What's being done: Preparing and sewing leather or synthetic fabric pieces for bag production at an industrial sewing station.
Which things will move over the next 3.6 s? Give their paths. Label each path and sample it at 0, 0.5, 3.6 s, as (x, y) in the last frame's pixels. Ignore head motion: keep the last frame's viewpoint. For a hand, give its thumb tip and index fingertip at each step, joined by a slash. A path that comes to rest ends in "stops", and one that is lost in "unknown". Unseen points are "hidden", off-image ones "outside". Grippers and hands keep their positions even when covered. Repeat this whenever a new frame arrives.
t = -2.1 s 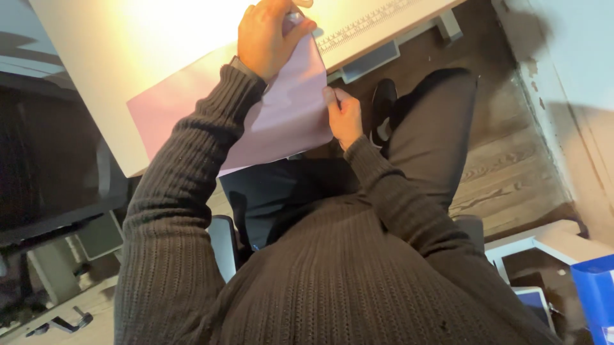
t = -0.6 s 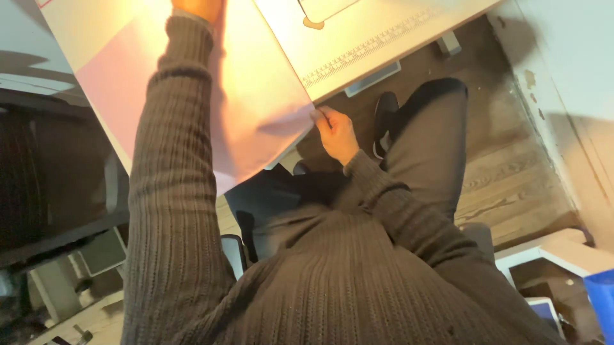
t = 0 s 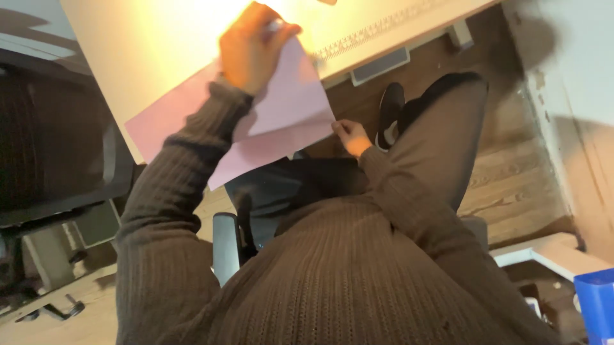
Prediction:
pink, black and white bag panel: (251, 120) (216, 193) (230, 99)
left hand: (296, 31)/(275, 26) (316, 312)/(310, 303) (271, 15)/(261, 4)
right hand: (335, 124)/(334, 127) (288, 13)/(262, 7) (303, 107)/(302, 111)

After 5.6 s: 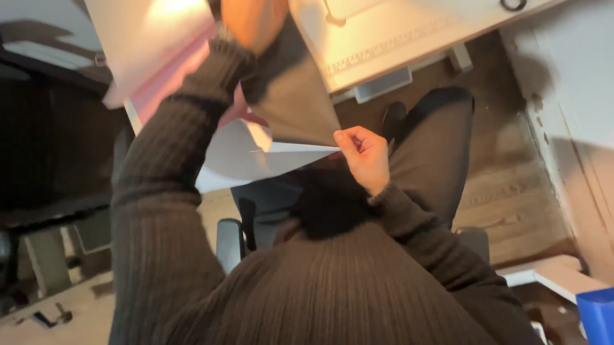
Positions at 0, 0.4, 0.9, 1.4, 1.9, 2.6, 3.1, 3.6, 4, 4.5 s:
pink, black and white bag panel: (245, 96) (228, 106) (233, 107) (226, 114) (230, 97) (227, 104) (239, 106) (236, 100) (231, 92) (228, 89)
right hand: (338, 135)/(334, 139) (330, 150)/(331, 156) (332, 162)/(333, 169) (341, 176)/(342, 182) (344, 129)/(352, 135) (337, 119)/(345, 126) (342, 116)/(350, 128) (340, 112)/(348, 125) (333, 116)/(342, 127) (334, 119)/(341, 127)

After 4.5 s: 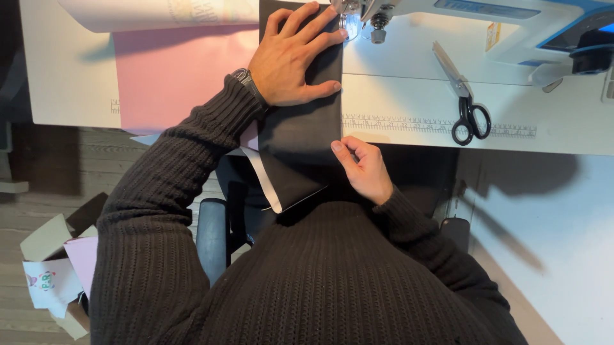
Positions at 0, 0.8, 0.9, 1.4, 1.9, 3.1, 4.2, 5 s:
pink, black and white bag panel: (242, 72) (237, 64) (238, 66) (239, 65) (238, 61) (237, 59) (242, 60) (250, 73)
left hand: (335, 86)/(339, 33) (330, 86)/(333, 33) (329, 84)/(332, 32) (328, 87)/(333, 35) (328, 87)/(331, 37) (328, 89)/(332, 39) (332, 83)/(328, 4) (330, 67)/(325, 14)
right hand: (334, 146)/(335, 154) (359, 143)/(358, 142) (419, 120)/(424, 119) (491, 102)/(515, 88) (494, 103)/(510, 90) (508, 95)/(503, 93) (327, 159)/(331, 153) (330, 155)/(330, 162)

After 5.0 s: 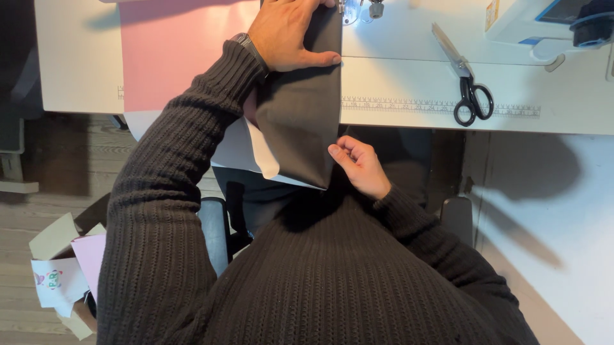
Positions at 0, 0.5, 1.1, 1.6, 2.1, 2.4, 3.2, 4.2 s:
pink, black and white bag panel: (249, 67) (257, 66) (247, 58) (244, 57) (242, 58) (245, 55) (243, 53) (242, 50)
right hand: (332, 149)/(332, 156) (332, 146)/(331, 150) (330, 147)/(330, 148) (331, 134)/(333, 132) (348, 142)/(345, 124) (327, 153)/(325, 132) (321, 148)/(331, 122) (318, 138)/(330, 108)

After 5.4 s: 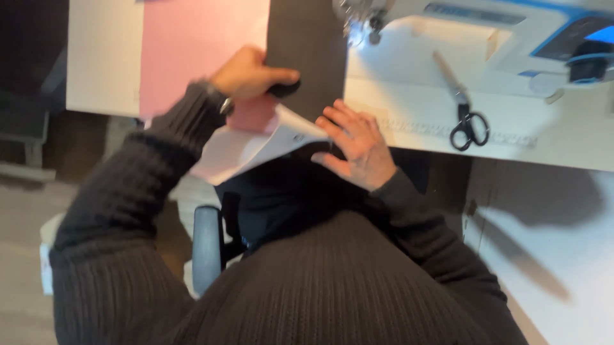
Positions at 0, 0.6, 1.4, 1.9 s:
pink, black and white bag panel: (251, 58) (250, 62) (247, 69) (247, 59)
left hand: (289, 67)/(283, 82) (289, 86)/(269, 96) (293, 86)/(301, 28) (282, 99)/(287, 33)
right hand: (319, 156)/(322, 118) (321, 149)/(329, 109) (315, 164)/(333, 93) (329, 181)/(331, 112)

